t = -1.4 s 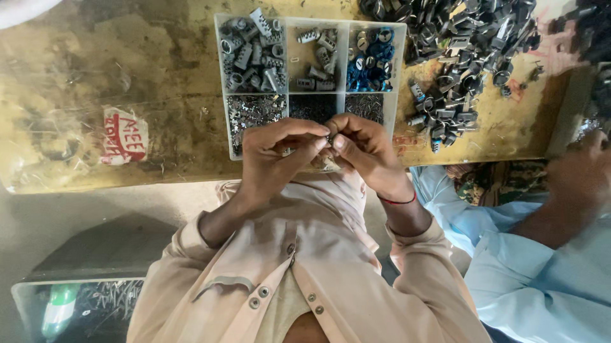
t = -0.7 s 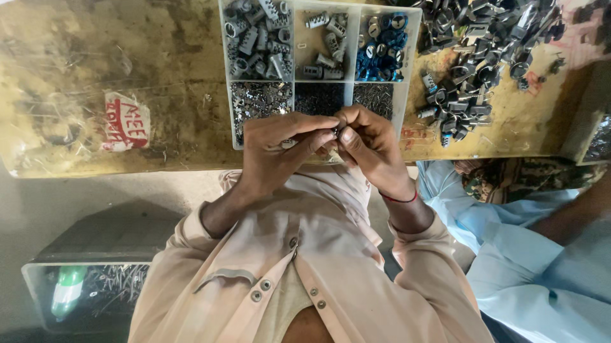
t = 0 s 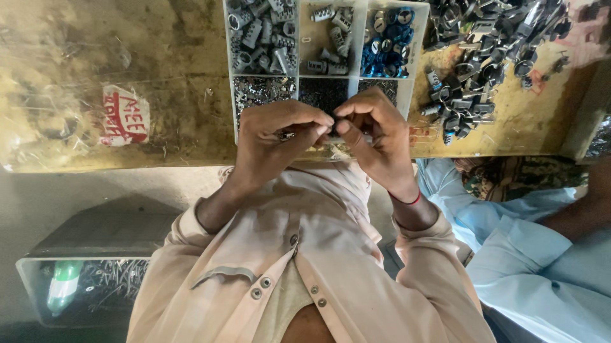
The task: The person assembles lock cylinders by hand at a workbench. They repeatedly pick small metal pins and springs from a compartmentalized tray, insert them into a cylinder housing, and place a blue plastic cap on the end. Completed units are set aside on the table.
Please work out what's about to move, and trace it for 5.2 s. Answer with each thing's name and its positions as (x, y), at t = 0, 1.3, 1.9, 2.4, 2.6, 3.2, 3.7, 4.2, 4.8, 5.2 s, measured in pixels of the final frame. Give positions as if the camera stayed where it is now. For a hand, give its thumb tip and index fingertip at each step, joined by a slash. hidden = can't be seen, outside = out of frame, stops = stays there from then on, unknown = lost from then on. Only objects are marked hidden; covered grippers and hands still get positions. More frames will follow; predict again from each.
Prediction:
small metal lock plate: (331, 128) (322, 116) (326, 119) (331, 108) (326, 111) (321, 128) (313, 124) (318, 111) (325, 114) (325, 112)
gray slotted lock cylinder: (322, 14) (322, 14) (322, 14) (322, 14) (322, 14) (322, 14) (327, 57) (332, 98) (337, 115) (334, 115)
left hand: (319, 127)/(327, 120) (315, 118)/(319, 112) (320, 122)/(323, 112) (326, 113)/(330, 102) (318, 113)/(324, 105) (317, 131)/(320, 126) (309, 124)/(310, 124) (310, 114)/(318, 109) (319, 114)/(318, 115) (320, 111)/(313, 115)
right hand: (340, 121)/(343, 112) (365, 101)/(367, 95) (376, 96)/(382, 89) (338, 117)/(348, 107) (333, 120)/(343, 109) (328, 133)/(329, 124) (321, 15)/(316, 5) (340, 90)/(332, 68) (343, 106)/(334, 92) (352, 114)/(330, 99)

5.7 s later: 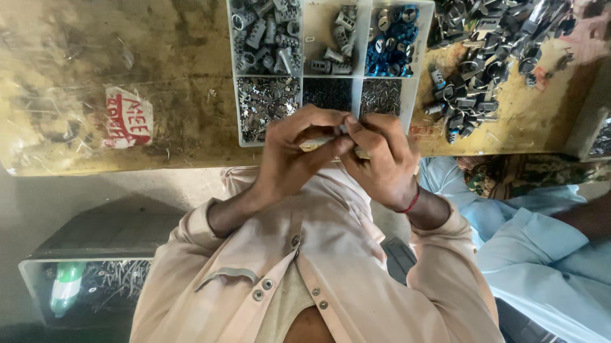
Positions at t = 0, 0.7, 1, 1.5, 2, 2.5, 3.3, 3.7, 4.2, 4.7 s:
blue lock cap: hidden (385, 71) (348, 127) (344, 141) (340, 132) (339, 136) (359, 144) (366, 149) hidden hidden
black-headed keys on a ring: hidden hidden hidden hidden hidden (460, 98) (431, 142) (389, 147) (499, 128) hidden
left hand: (343, 140)/(344, 121) (335, 150)/(338, 130) (328, 156)/(337, 140) (334, 148)/(336, 134) (338, 140)/(342, 117) (336, 141)/(340, 125) (350, 151)/(364, 130) (355, 163)/(369, 140) (349, 144)/(360, 111) (283, 130)/(280, 125)
right hand: (341, 133)/(347, 120) (396, 71)/(387, 62) (357, 130)/(358, 124) (337, 146)/(347, 125) (454, 80)/(464, 80) (450, 94)/(459, 91) (439, 135)/(438, 128) (388, 153)/(390, 132) (527, 110)/(562, 73) (358, 141)/(362, 133)

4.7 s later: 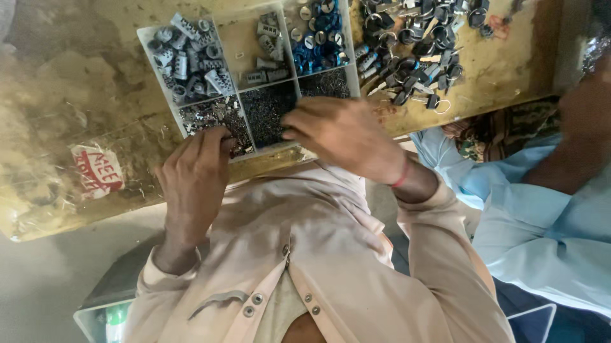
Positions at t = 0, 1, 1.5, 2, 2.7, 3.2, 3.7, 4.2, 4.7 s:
small metal lock plate: hidden (229, 148) (258, 126) (278, 133) (267, 134) (257, 136) (263, 134) (257, 137) (257, 146)
left hand: (230, 139)/(224, 135) (228, 152)/(215, 146) (255, 131)/(254, 121) (268, 136)/(265, 122) (258, 138)/(258, 127) (250, 138)/(248, 130) (254, 140)/(252, 126) (250, 141)/(244, 128) (255, 151)/(252, 141)
right hand: (295, 133)/(298, 124) (274, 121)/(268, 115) (289, 123)/(290, 127) (285, 128)/(286, 132) (287, 118)/(282, 114) (279, 122)/(274, 116) (274, 134)/(274, 131) (265, 136)/(274, 118) (309, 114)/(311, 108)

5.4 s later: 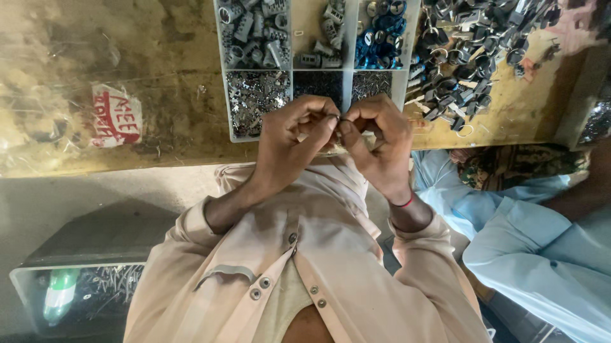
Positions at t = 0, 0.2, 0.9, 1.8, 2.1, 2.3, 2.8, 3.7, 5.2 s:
small metal lock plate: (337, 119) (335, 123) (323, 134) (322, 127) (325, 132) (325, 132) hidden hidden hidden
gray slotted lock cylinder: hidden hidden hidden (332, 126) (331, 131) (331, 131) (330, 112) (324, 97) hidden
blue lock cap: hidden hidden hidden hidden hidden hidden hidden (364, 92) (310, 110)
left hand: (332, 123)/(336, 114) (328, 125)/(333, 119) (319, 136)/(321, 133) (317, 130)/(313, 128) (320, 136)/(312, 135) (320, 133)/(312, 133) (325, 118)/(323, 103) (316, 120)/(326, 100) (309, 115)/(308, 98)
right hand: (348, 125)/(354, 118) (344, 130)/(351, 121) (334, 139)/(340, 117) (335, 124)/(337, 111) (336, 128)/(334, 117) (339, 133)/(335, 123) (322, 126)/(337, 110) (370, 82)/(364, 83) (431, 108)/(436, 91)

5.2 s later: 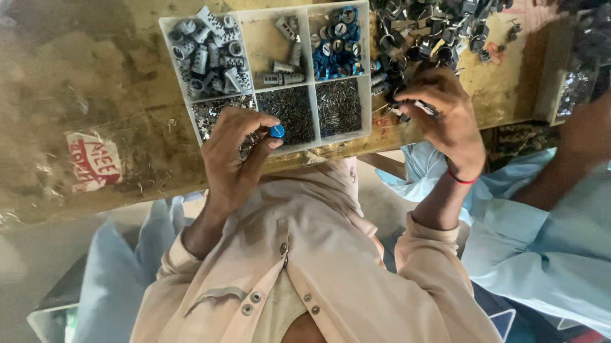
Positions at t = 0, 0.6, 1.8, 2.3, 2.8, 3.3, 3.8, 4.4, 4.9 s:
black-headed keys on a ring: (403, 107) (407, 83) (359, 146) (414, 67) hidden hidden hidden hidden hidden
small metal lock plate: hidden hidden hidden hidden hidden (298, 139) (300, 149) (288, 151) (297, 156)
left hand: (277, 137)/(271, 121) (288, 133)/(283, 116) (351, 160)/(357, 129) (251, 141)/(245, 132) (236, 146)/(232, 135) (289, 146)/(290, 129) (287, 151)/(292, 141) (285, 155)/(285, 147) (292, 158)/(291, 151)
right hand: (400, 109)/(401, 92) (400, 88)/(409, 74) (362, 150)/(359, 120) (404, 68)/(406, 56) (292, 132)/(295, 124) (309, 137)/(295, 138) (303, 148)/(296, 151) (323, 138)/(325, 130) (341, 119)/(347, 113)

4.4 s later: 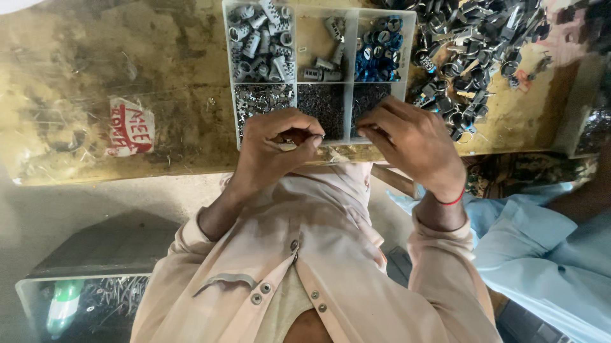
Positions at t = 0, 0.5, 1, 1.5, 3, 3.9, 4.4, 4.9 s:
small metal lock plate: (322, 137) (330, 143) (341, 134) (339, 135) (320, 125) (327, 141) (327, 143) (328, 155)
gray slotted lock cylinder: (325, 64) (325, 64) (325, 64) (325, 64) (336, 124) (336, 138) (337, 140) (334, 151)
left hand: (318, 141)/(320, 132) (325, 144)/(325, 137) (335, 134)/(338, 127) (332, 138)/(334, 130) (317, 128)/(317, 128) (322, 141)/(317, 141) (324, 142)/(312, 143) (325, 154)/(309, 155)
right hand: (358, 130)/(360, 122) (376, 115)/(383, 109) (346, 137)/(354, 131) (348, 137)/(364, 124) (338, 124)/(325, 108) (345, 145)/(329, 126) (351, 147)/(332, 128) (343, 158)/(328, 142)

